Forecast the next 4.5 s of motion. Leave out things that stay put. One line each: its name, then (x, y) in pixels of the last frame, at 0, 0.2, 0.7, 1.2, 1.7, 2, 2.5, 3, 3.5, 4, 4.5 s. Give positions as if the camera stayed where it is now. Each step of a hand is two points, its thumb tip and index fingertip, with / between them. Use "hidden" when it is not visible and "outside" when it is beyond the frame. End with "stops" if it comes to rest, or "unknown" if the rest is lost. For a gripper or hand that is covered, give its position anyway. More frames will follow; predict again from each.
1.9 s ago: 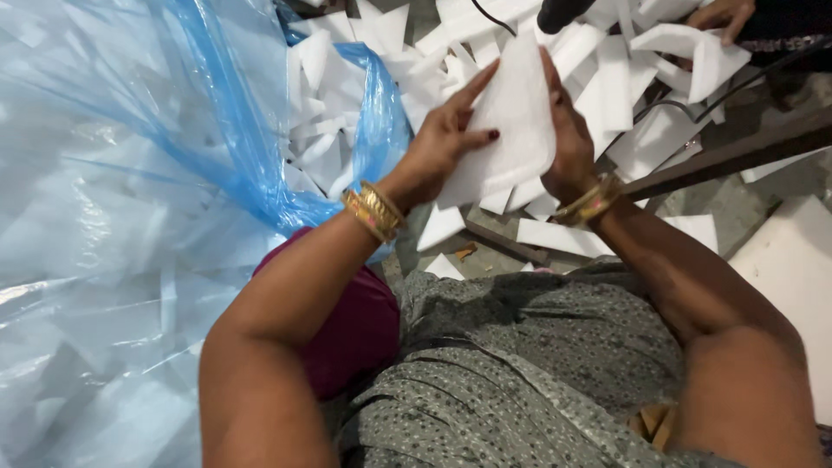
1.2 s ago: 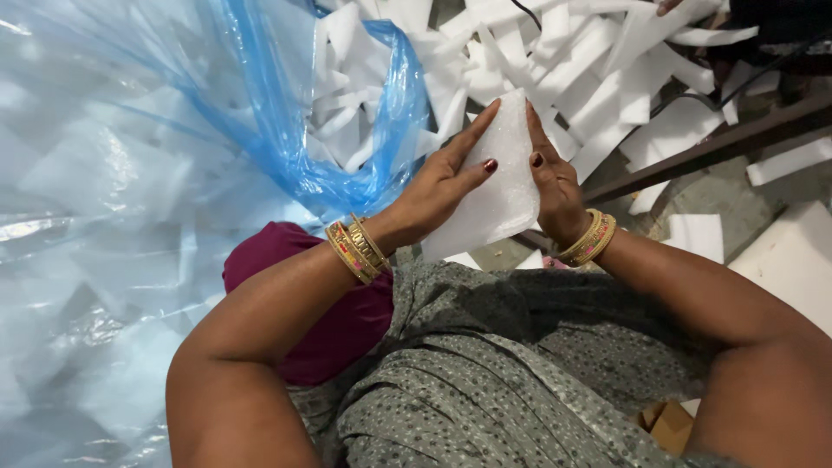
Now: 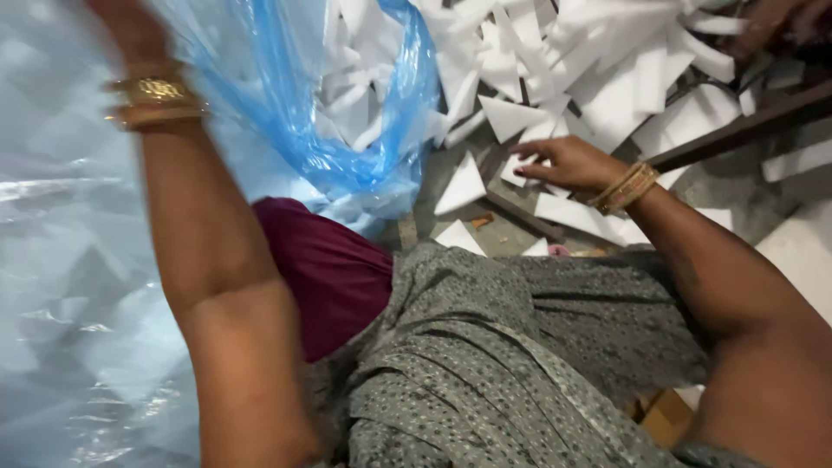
white foam triangle: (462, 187) (462, 187) (462, 187) (462, 187) (485, 168) (524, 153) (520, 139) (405, 158) (438, 114) (419, 117) (444, 105)
long white foam strip: (536, 140) (536, 140) (536, 140) (536, 140) (536, 140) (536, 140) (566, 108) (411, 58) (336, 92) (417, 136) (400, 149)
left hand: (303, 117)/(324, 64) (238, 94)/(241, 41) (492, 119)/(492, 69) (440, 85)/(429, 39) (434, 90)/(424, 49) (436, 93)/(425, 53) (432, 107)/(425, 75) (444, 59)/outside (338, 26)/outside (424, 83)/(428, 57) (432, 93)/(429, 37)
right hand: (520, 173)/(514, 156) (525, 188)/(522, 169) (512, 183)/(503, 176) (465, 207)/(478, 179) (480, 176)/(500, 148) (531, 149)/(538, 154) (518, 144)/(533, 143) (420, 169)/(431, 148) (477, 110)/(478, 90) (462, 115)/(471, 71) (495, 103)/(504, 57)

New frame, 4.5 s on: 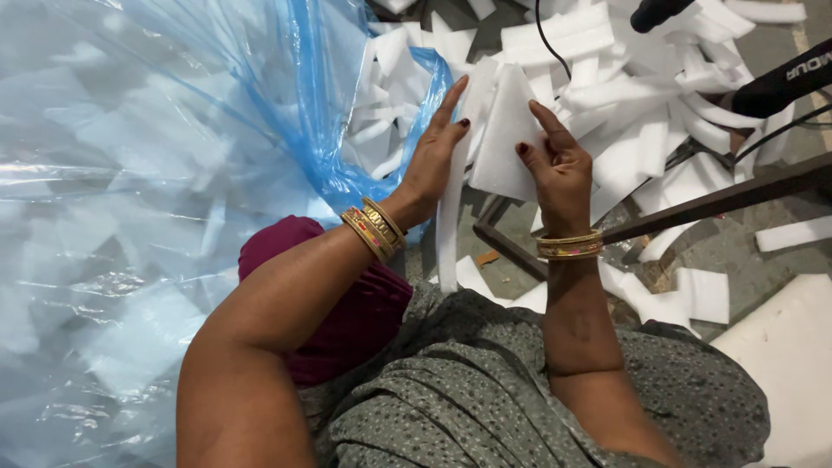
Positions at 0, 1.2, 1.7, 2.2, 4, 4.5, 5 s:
white foam triangle: (504, 143) (613, 158) (698, 106) (677, 147) (475, 128) (474, 124) (473, 119)
long white foam strip: (455, 175) (557, 179) (636, 125) (608, 174) (431, 132) (429, 127) (427, 122)
white foam triangle: (469, 276) (469, 276) (469, 276) (469, 276) (469, 276) (462, 267) (485, 234)
left hand: (462, 127)/(467, 77) (559, 117)/(577, 94) (635, 34)/(670, 17) (601, 113)/(620, 76) (437, 70)/(437, 68) unknown
right hand: (519, 145)/(533, 105) (610, 165)/(619, 125) (691, 96)/(696, 61) (667, 160)/(676, 116) (501, 175)/(514, 175) (436, 274)/(411, 269) (485, 238)/(485, 232)

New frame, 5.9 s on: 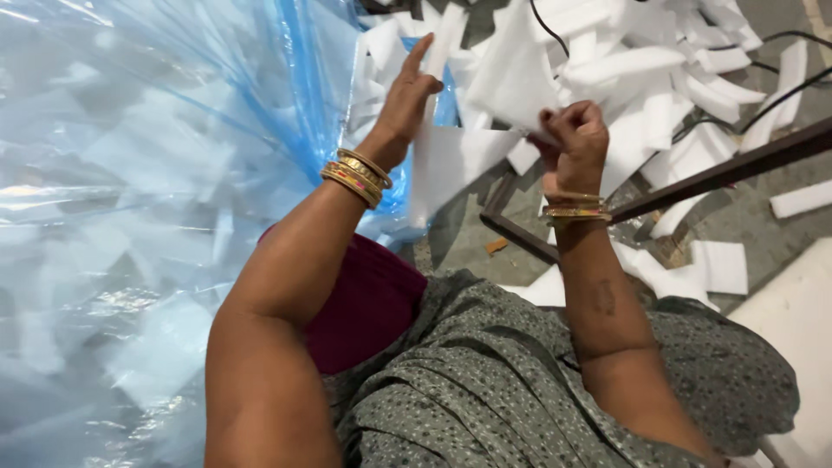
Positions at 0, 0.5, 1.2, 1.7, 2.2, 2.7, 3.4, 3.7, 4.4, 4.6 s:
white foam triangle: (458, 159) (502, 206) (511, 220) (525, 216) (534, 222) (595, 159) (558, 236) (540, 250) (521, 254) (533, 270)
long white foam strip: (425, 117) (471, 165) (486, 170) (505, 167) (513, 171) (561, 116) (526, 187) (504, 208) (483, 219) (470, 257)
white foam triangle: (514, 75) (533, 135) (539, 155) (559, 155) (562, 158) (616, 94) (578, 154) (551, 174) (542, 179) (542, 178)
left hand: (435, 83)/(430, 37) (486, 130)/(493, 69) (496, 141)/(504, 96) (518, 135)/(528, 98) (529, 139)/(539, 109) (580, 38)/(591, 22) (541, 140)/(543, 98) (519, 165)/(522, 123) (507, 172)/(505, 121) (501, 168)/(518, 141)
right hand: (551, 113)/(566, 113) (545, 126)/(542, 92) (567, 172)/(566, 159) (580, 171)/(586, 125) (578, 176)/(581, 139) (632, 90)/(631, 55) (602, 168)/(596, 125) (579, 189)/(570, 146) (583, 167)/(564, 144) (618, 147)/(591, 126)

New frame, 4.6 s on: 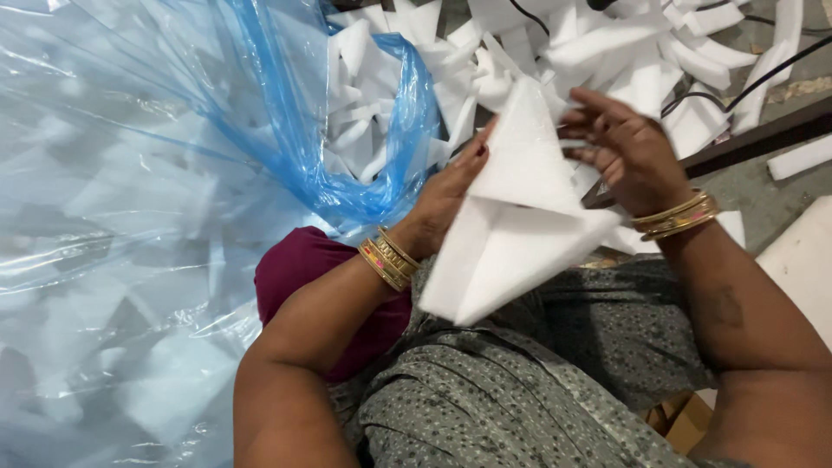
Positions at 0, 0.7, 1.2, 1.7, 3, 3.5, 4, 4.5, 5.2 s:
white foam triangle: (526, 254) (559, 123) (550, 129) hidden hidden hidden hidden hidden hidden
long white foam strip: (462, 247) (562, 183) (552, 206) (561, 209) (574, 187) (549, 215) (515, 184) (512, 151) (549, 177)
white foam triangle: (526, 159) (502, 193) (511, 179) (523, 187) (547, 170) (522, 200) (489, 165) (490, 138) (524, 157)
left hand: (483, 153)/(499, 121) (444, 151)/(447, 137) (503, 181)/(495, 117) (520, 174)/(526, 111) (546, 153)/(544, 91) (523, 190)/(523, 129) (484, 174)/(470, 98) (447, 118)/(448, 97) (515, 179)/(508, 97)
right hand: (603, 118)/(574, 97) (624, 108)/(617, 86) (571, 124)/(557, 101) (570, 117)/(539, 127) (580, 100)/(551, 78) (554, 131)/(529, 100) (525, 154)/(515, 89) (489, 190)/(489, 167) (568, 135)/(555, 91)

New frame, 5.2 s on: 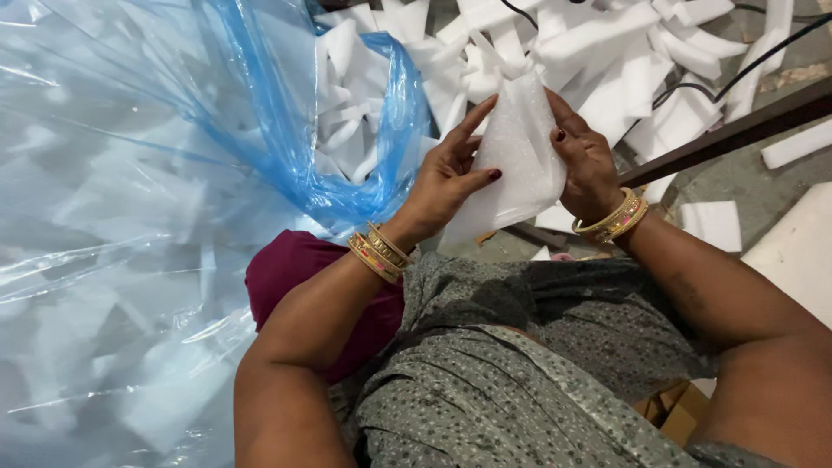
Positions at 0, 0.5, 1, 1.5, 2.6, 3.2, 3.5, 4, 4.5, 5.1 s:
long white foam strip: (536, 175) (550, 170) (555, 117) (562, 81) (514, 198) (491, 205) (483, 197) hidden hidden hidden
white foam triangle: (510, 156) (525, 149) (526, 97) (531, 58) (488, 181) (464, 189) (455, 184) hidden hidden hidden
left hand: (501, 178)/(492, 97) (515, 162)/(520, 85) (514, 104)/(522, 23) (522, 64)/outside (496, 198)/(490, 118) (460, 171)/(469, 122) (437, 175)/(442, 144) (341, 109)/(342, 88) (425, 92)/(425, 70) (455, 103)/(457, 81)
right hand: (553, 133)/(538, 90) (573, 121)/(552, 89) (590, 50)/(553, 33) (585, 9)/outside (543, 171)/(508, 83) (494, 120)/(474, 105) (494, 124)/(489, 111) (520, 177)/(521, 158) (494, 232)/(491, 208) (501, 305)/(488, 273)

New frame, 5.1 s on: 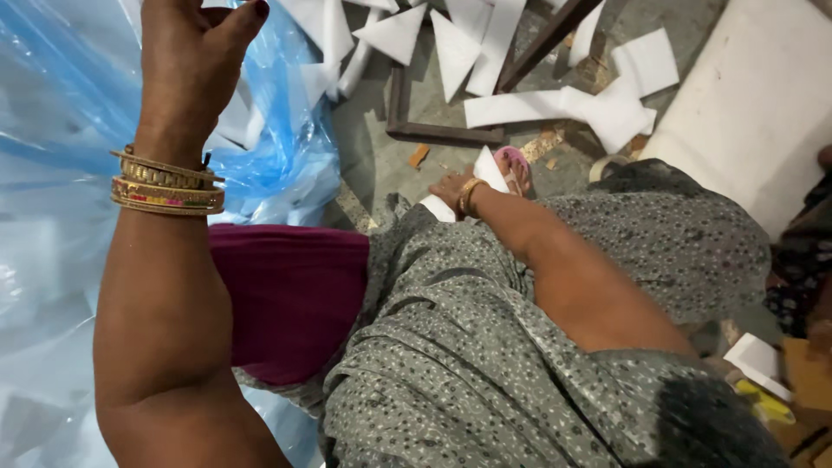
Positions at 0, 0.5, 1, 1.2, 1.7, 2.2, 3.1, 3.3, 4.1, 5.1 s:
white foam triangle: (489, 170) (489, 170) (489, 170) (489, 170) (448, 105) (456, 42) (443, 93) (412, 50) (157, 7) outside
long white foam strip: (520, 108) (520, 108) (520, 108) (520, 108) (520, 108) (520, 108) (533, 114) (540, 114) (138, 132) (93, 102)
white foam triangle: (439, 208) (439, 208) (446, 210) (447, 202) (426, 135) stops
left hand: (261, 7)/outside (287, 20)/outside (294, 18)/outside (290, 16)/outside (282, 22)/outside (287, 25)/(273, 3) (298, 64)/(292, 28) (300, 63)/(292, 26) outside outside
right hand: (459, 221)/(437, 195) (467, 223)/(441, 200) (480, 219)/(451, 199) (480, 205)/(452, 186) (464, 127)/(472, 100) (476, 62)/(481, 54) (475, 113)/(481, 96) (449, 86)/(462, 71) (337, 57)/(323, 49) outside

